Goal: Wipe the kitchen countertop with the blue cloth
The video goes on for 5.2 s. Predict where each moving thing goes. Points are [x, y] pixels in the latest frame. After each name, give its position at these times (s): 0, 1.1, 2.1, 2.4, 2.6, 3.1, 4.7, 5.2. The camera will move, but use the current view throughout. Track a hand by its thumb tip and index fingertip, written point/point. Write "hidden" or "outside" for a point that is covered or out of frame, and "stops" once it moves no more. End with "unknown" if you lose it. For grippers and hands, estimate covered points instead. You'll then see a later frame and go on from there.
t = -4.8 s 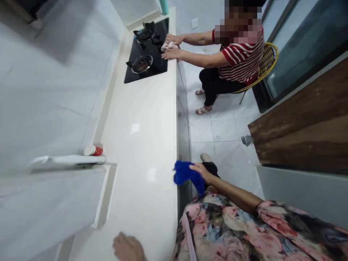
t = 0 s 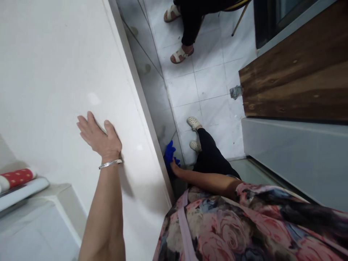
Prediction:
blue cloth: hidden [168, 151] [163, 140] [162, 138] [153, 118] [136, 145] [145, 175] [105, 175]
left hand: [108, 123]/[88, 114] [109, 122]/[88, 113] [107, 123]/[87, 114] [107, 123]/[87, 114] [106, 123]/[87, 114] [102, 123]/[84, 113] [128, 181]/[127, 169] [108, 168]/[107, 156]

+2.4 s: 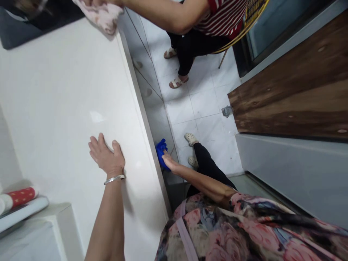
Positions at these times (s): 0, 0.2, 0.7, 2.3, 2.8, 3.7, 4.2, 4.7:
blue cloth: [162, 154] [155, 136] [141, 161] [146, 191] [107, 191] [130, 193] [93, 183] [123, 191]
left hand: [116, 142]/[100, 134] [115, 142]/[100, 134] [112, 142]/[97, 134] [129, 198]/[129, 184] [112, 183]/[111, 172] [145, 184]/[141, 172] [94, 173]/[88, 164] [137, 194]/[126, 187]
right hand: [158, 149]/[155, 145] [154, 138]/[149, 130] [144, 169]/[133, 154] [156, 207]/[142, 206] [164, 198]/[156, 198] [167, 199]/[155, 201] unknown

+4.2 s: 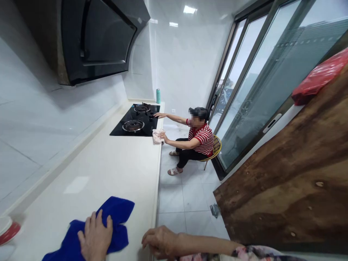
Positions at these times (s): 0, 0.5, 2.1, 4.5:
blue cloth: [95, 232] [115, 254] outside [84, 218]
left hand: [109, 217]/[104, 209] outside/[117, 254] unknown

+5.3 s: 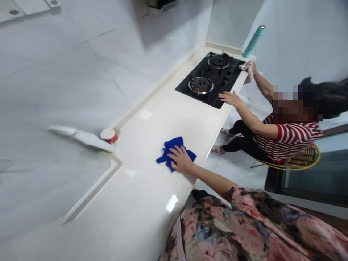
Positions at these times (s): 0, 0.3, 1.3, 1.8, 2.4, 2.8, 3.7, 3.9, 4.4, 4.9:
blue cloth: [176, 154] [202, 131] [188, 167] [168, 198] [169, 183] [147, 172] [171, 104] [172, 99] [160, 103] [135, 129]
right hand: [171, 163]/[167, 155] [196, 134]/[195, 127] [180, 177]/[181, 164] [163, 213]/[160, 200] [160, 196]/[159, 179] [144, 186]/[137, 175] [165, 108]/[166, 102] [165, 102]/[168, 96] [150, 107]/[156, 100] [130, 138]/[127, 131]

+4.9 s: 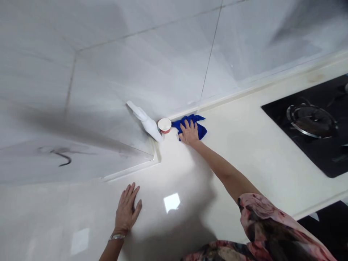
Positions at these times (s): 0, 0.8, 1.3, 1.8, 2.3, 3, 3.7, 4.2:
blue cloth: [189, 127] [179, 186] [182, 218] [203, 207] [202, 207] [167, 181] [114, 212] [139, 238]
left hand: [139, 200]/[138, 187] [142, 197]/[142, 183] [144, 196]/[144, 182] [113, 235]/[119, 215] [77, 248]/[68, 236] [75, 251]/[65, 239] [78, 248]/[66, 237] [75, 248]/[67, 236]
right hand: [180, 133]/[181, 124] [169, 200]/[167, 182] [179, 238]/[173, 219] [194, 212]/[195, 195] [194, 213]/[195, 197] [154, 185]/[160, 171] [112, 234]/[103, 219] [140, 248]/[134, 228]

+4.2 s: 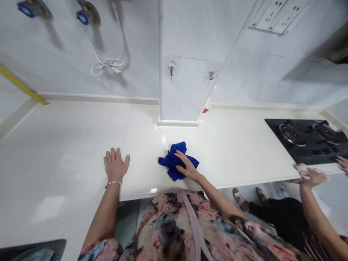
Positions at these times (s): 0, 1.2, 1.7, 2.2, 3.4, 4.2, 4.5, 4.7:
blue cloth: [178, 161] [191, 173] [219, 197] hidden [199, 161] [209, 161] [215, 160] [215, 157]
left hand: [128, 155]/[118, 149] [189, 163]/[187, 160] [229, 184]/[222, 181] unknown
right hand: [178, 167]/[175, 155] [197, 175]/[196, 174] [231, 199]/[228, 200] outside [188, 158]/[193, 148] [208, 163]/[207, 152] [215, 161]/[213, 151] [213, 156]/[212, 145]

